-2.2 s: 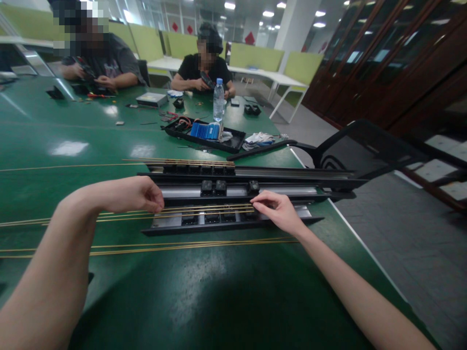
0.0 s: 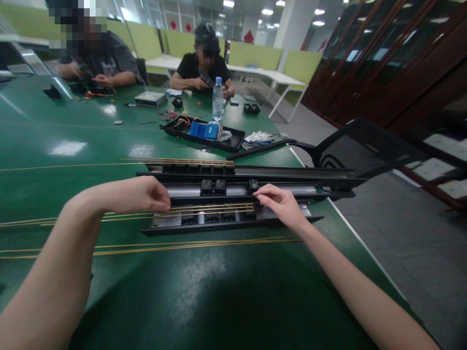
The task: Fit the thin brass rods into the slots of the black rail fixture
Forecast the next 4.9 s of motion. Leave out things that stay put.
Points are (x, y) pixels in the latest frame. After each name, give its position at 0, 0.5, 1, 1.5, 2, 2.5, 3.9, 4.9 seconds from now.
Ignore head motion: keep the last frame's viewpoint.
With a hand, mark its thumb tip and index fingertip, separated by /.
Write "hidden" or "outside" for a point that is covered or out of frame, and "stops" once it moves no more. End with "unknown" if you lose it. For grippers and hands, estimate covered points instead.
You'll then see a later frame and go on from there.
right hand: (260, 194)/(254, 195) (237, 197)/(234, 200) (246, 199)/(240, 200) (263, 194)/(255, 196) (272, 189)/(260, 193) (270, 189)/(259, 193) (262, 198)/(258, 200) (257, 206)/(252, 208)

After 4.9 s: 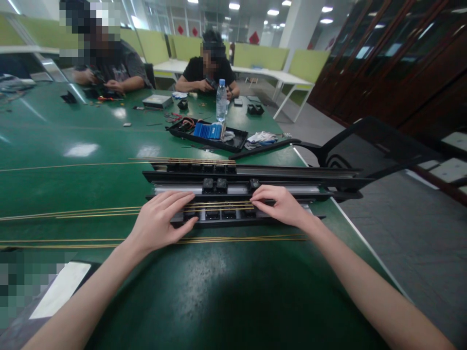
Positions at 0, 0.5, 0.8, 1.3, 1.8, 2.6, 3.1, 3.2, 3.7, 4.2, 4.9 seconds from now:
left hand: (192, 218)/(198, 196) (198, 217)/(198, 198) (202, 216)/(200, 197) stops
right hand: (255, 203)/(250, 205) (257, 203)/(253, 206) (257, 203)/(253, 205) (258, 202)/(254, 204) (260, 202)/(256, 203) (267, 197)/(266, 201) (246, 199)/(260, 208) (246, 199)/(259, 210) (250, 199)/(259, 211) (255, 199)/(262, 210) (252, 196)/(259, 210)

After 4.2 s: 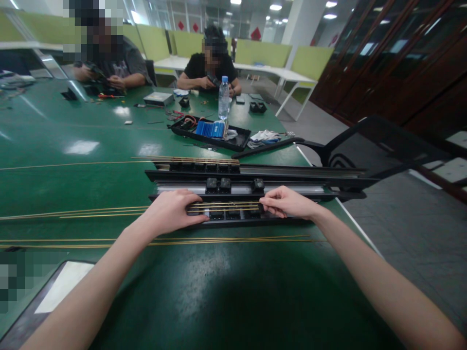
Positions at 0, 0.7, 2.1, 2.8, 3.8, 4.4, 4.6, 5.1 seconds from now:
right hand: (261, 201)/(267, 211) (258, 197)/(264, 211) (260, 201)/(267, 211) (277, 202)/(284, 213) (252, 200)/(263, 212) (259, 201)/(269, 212) (261, 201)/(270, 212) (268, 201)/(274, 213)

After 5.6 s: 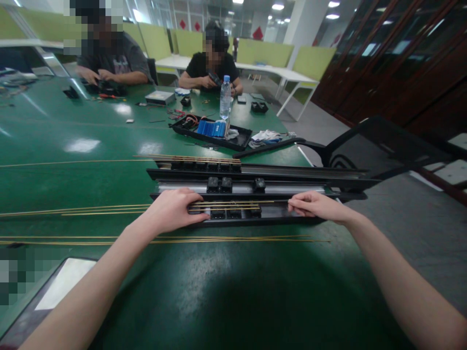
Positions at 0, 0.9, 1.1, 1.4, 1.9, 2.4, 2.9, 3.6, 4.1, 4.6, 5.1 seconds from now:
right hand: (287, 201)/(290, 213) (253, 200)/(265, 212) (255, 200)/(266, 212) (260, 200)/(272, 212) (266, 200)/(275, 212) (273, 199)/(279, 212) (285, 199)/(286, 211) (250, 200)/(266, 212) (254, 200)/(264, 214) (263, 201)/(274, 213) (273, 201)/(280, 213)

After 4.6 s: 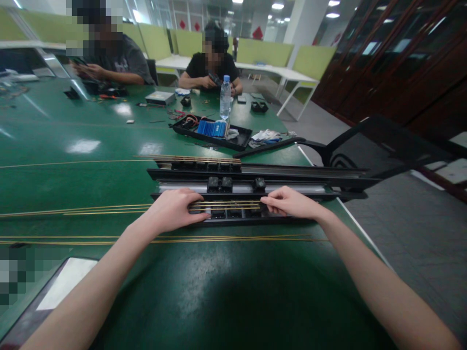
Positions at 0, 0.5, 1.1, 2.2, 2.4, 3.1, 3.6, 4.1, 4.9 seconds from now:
right hand: (262, 200)/(274, 213) (273, 201)/(280, 213) (287, 198)/(291, 213) (250, 199)/(267, 209) (251, 199)/(265, 210) (258, 200)/(267, 212) (268, 201)/(277, 212) (276, 201)/(284, 213) (295, 200)/(296, 214)

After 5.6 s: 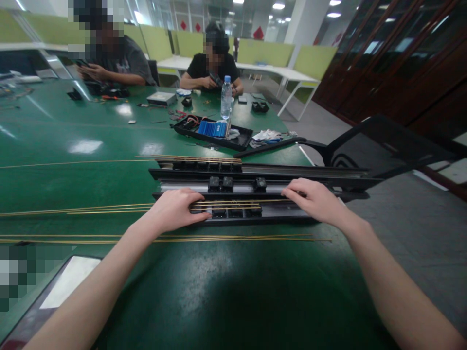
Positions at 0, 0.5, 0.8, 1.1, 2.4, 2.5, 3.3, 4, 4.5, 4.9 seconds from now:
right hand: (283, 192)/(285, 199) (252, 200)/(267, 208) (254, 199)/(267, 210) (260, 200)/(270, 211) (290, 199)/(296, 212) (291, 199)/(297, 211) (307, 199)/(309, 211) (261, 198)/(263, 202) (250, 198)/(262, 207) (250, 200)/(265, 208)

